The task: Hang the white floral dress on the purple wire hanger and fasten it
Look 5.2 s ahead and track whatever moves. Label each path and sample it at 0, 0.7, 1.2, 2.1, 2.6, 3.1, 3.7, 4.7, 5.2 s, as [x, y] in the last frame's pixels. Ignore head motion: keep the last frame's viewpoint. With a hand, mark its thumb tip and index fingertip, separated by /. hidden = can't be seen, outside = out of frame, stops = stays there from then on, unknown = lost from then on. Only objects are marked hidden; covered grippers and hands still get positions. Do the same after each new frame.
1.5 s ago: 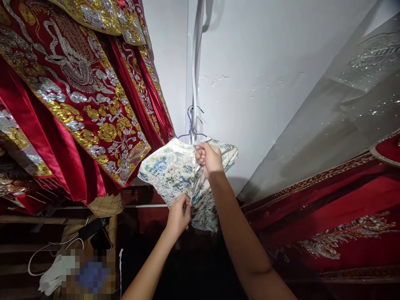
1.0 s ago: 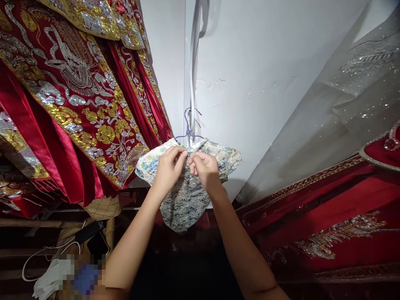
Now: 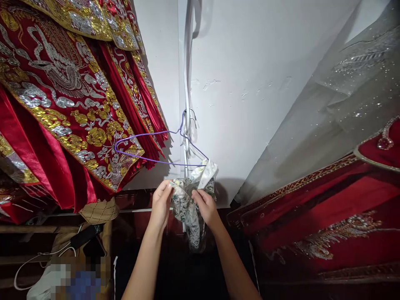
white floral dress: [193, 200] [179, 210] [178, 204] [190, 193] [198, 190] [194, 195] [193, 204] [186, 187] [176, 189]
purple wire hanger: [169, 146] [169, 146] [169, 146] [189, 143] [186, 139] [185, 142] [151, 160] [205, 132] [187, 138]
left hand: [173, 185]/[176, 186] [165, 215]/[166, 219] [147, 192]/[148, 195] [153, 161]/[159, 157] [149, 151]/[149, 140] [157, 152]/[155, 155] [161, 152]/[162, 160] [145, 178]/[158, 176] [156, 205]/[156, 202]
right hand: [193, 192]/[193, 202] [188, 171]/[184, 163] [206, 176]/[198, 175] [225, 160]/[227, 151] [234, 156]/[231, 159] unknown

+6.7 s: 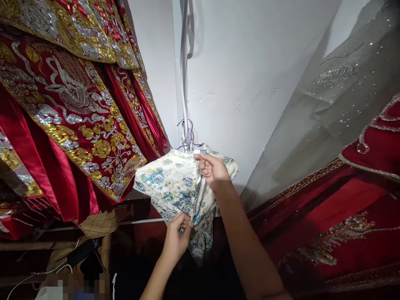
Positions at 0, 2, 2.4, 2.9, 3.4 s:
white floral dress: [184, 190] [202, 223] [189, 216] [185, 201] [200, 193]
purple wire hanger: [189, 145] [189, 145] [189, 145] [189, 145] [198, 150]
left hand: [192, 222]/[192, 228] [189, 216]/[193, 209] [176, 208]/[177, 214] [156, 186]/[155, 191] [166, 160]/[172, 156]
right hand: [200, 155]/[195, 158] [196, 209]/[195, 207] [190, 177]/[190, 162] [215, 178]/[215, 181] [235, 173]/[236, 153]

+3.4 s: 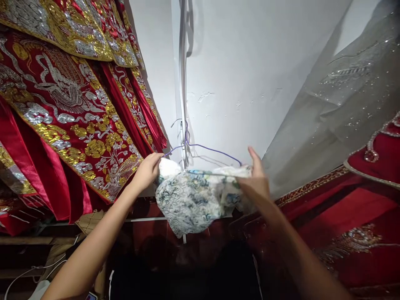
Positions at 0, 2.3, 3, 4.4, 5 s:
white floral dress: [195, 196] [183, 190] [180, 193] [186, 180] [178, 182]
purple wire hanger: [194, 152] [181, 137] [173, 142] [180, 146] [180, 146]
left hand: [162, 161]/[168, 157] [148, 200]/[135, 181] [152, 162]/[154, 160] [179, 199]/[175, 186] [184, 205]/[186, 203]
right hand: [232, 177]/[234, 156] [152, 143]/[158, 151] [170, 152]/[172, 150] [184, 188]/[186, 187] [186, 204]/[185, 201]

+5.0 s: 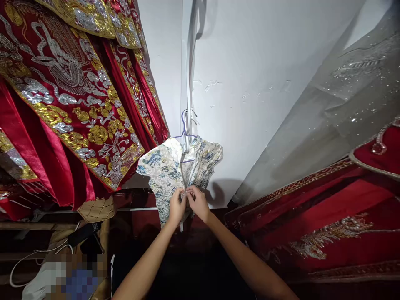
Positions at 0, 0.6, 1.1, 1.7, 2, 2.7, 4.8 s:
white floral dress: [180, 173] [182, 183] [184, 184] [181, 179] [182, 175] [192, 218] [195, 195]
purple wire hanger: [186, 137] [186, 137] [186, 137] [186, 137] [186, 137] [186, 137] [165, 141]
left hand: [186, 196]/[187, 194] [185, 200]/[186, 204] [181, 154]/[182, 155] [176, 151]/[179, 151] [139, 172]/[141, 177] [194, 188]/[198, 185] [164, 139]/[164, 141]
right hand: [188, 195]/[187, 192] [190, 148]/[195, 145] [186, 159]/[187, 163] [188, 163]/[189, 165] [188, 186]/[185, 179] unknown

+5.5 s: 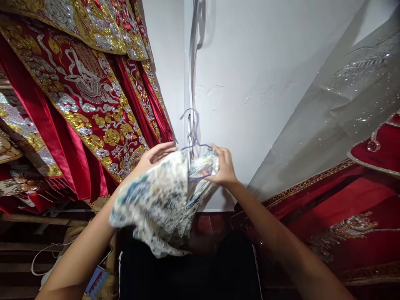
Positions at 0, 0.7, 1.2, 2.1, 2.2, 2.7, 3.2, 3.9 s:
white floral dress: [168, 198] [181, 186] [177, 186] [182, 184] [189, 179] [196, 177] [189, 179] [192, 182]
purple wire hanger: [197, 152] [193, 142] stops
left hand: [171, 163]/[173, 148] [165, 195]/[166, 191] [164, 198]/[166, 192] [171, 204]/[162, 197] [185, 211]/[184, 205] [194, 207]/[195, 207] [195, 208]/[195, 211] [164, 145]/[165, 146]
right hand: [203, 173]/[212, 146] [206, 180]/[205, 183] [182, 199]/[184, 206] [189, 208]/[192, 216] [187, 209]/[189, 216] [194, 207]/[197, 217] [201, 152]/[202, 156] [196, 168]/[200, 176]

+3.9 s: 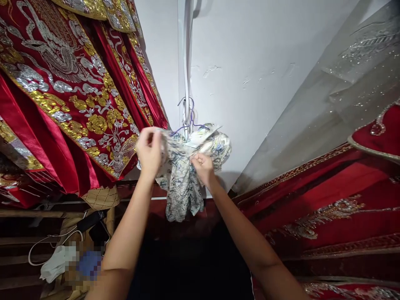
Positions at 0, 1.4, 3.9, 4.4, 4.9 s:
white floral dress: [188, 171] [203, 208] [205, 175] [198, 171] [180, 225]
purple wire hanger: [189, 127] [189, 127] [190, 127] [193, 119] [179, 152]
left hand: [157, 132]/[159, 133] [197, 193]/[192, 191] [173, 132]/[175, 138] [163, 132]/[166, 133] [184, 169]/[185, 172]
right hand: [192, 157]/[196, 164] [205, 192]/[211, 192] unknown

